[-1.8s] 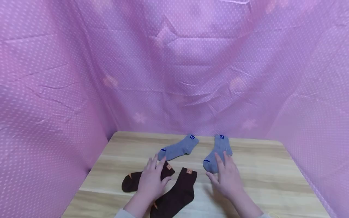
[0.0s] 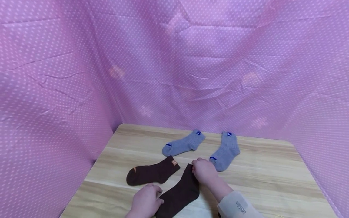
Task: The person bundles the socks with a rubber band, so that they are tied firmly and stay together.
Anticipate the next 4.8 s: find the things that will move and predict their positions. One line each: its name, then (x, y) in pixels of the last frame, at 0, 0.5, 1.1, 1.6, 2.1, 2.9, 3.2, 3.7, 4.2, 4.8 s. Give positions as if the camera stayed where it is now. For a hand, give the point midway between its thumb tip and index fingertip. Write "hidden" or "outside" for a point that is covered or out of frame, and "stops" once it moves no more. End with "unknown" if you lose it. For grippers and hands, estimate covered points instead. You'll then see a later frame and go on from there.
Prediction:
dark brown sock: (181, 193) (181, 193) (181, 193) (181, 193) (181, 193) (186, 185) (190, 184) (196, 193) (202, 206) (202, 207)
left hand: (161, 196) (160, 196) (159, 198) (158, 198) (159, 199) (163, 182) (166, 176) (171, 179) (177, 189) (176, 185)
right hand: (192, 169) (192, 169) (191, 168) (191, 168) (192, 168) (200, 166) (207, 165) (218, 178) (223, 196) (221, 198)

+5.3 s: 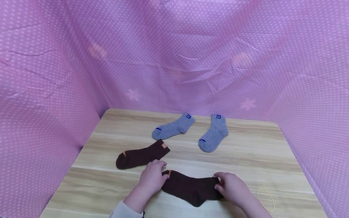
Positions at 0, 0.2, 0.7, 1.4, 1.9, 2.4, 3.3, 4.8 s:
left hand: (166, 170) (172, 178) (176, 190) (171, 184) (171, 187) (171, 189) (172, 185) (171, 176)
right hand: (212, 182) (213, 185) (213, 189) (213, 187) (211, 187) (212, 188) (210, 187) (201, 179)

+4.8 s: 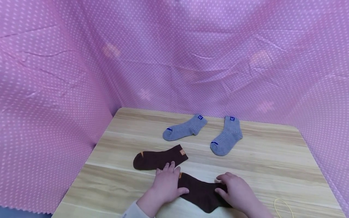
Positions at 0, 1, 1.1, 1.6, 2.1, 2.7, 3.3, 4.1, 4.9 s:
dark brown sock: (161, 159) (157, 161) (156, 161) (156, 162) (157, 162) (158, 163) (161, 162) (171, 157) (186, 159)
left hand: (181, 178) (147, 157) (146, 158) (142, 159) (140, 159) (140, 157) (143, 154) (151, 149) (160, 149)
right hand: (213, 184) (180, 154) (178, 153) (178, 152) (181, 151) (182, 156) (179, 150) (189, 148) (203, 151)

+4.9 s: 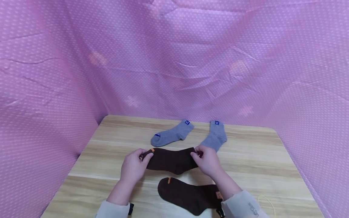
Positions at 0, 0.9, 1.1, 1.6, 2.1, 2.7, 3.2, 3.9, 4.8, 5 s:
dark brown sock: (172, 160) (181, 167) (184, 168) (188, 174) (191, 179) (193, 187) (193, 192) stops
left hand: (149, 154) (155, 158) (158, 159) (162, 165) (165, 167) (167, 173) (167, 177) (167, 179) (165, 181) (165, 181)
right hand: (190, 153) (201, 160) (203, 162) (209, 166) (212, 170) (213, 177) (212, 182) (211, 186) (211, 184) (212, 183)

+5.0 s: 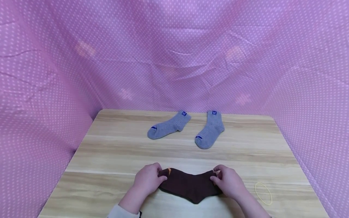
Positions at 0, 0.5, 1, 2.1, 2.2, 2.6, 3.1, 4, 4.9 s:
left hand: (162, 174) (177, 181) (178, 191) (170, 193) (169, 193) (169, 194) (165, 158) (158, 135) (153, 131)
right hand: (210, 174) (207, 175) (209, 183) (213, 185) (213, 185) (213, 185) (206, 160) (189, 130) (188, 121)

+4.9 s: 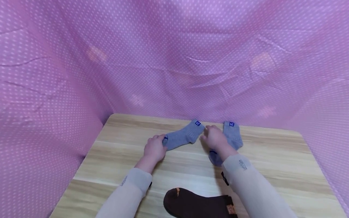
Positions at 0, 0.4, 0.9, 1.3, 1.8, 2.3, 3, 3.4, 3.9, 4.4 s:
gray sock with blue logo: (183, 137) (182, 137) (182, 137) (182, 137) (181, 138) (182, 139) (185, 139) (188, 142) stops
left hand: (164, 140) (164, 142) (163, 142) (163, 142) (161, 140) (160, 136) (161, 135) (163, 134) (165, 133) (163, 131)
right hand: (201, 131) (199, 130) (199, 130) (199, 129) (197, 127) (200, 128) (206, 129) (210, 134) (213, 135) (214, 138)

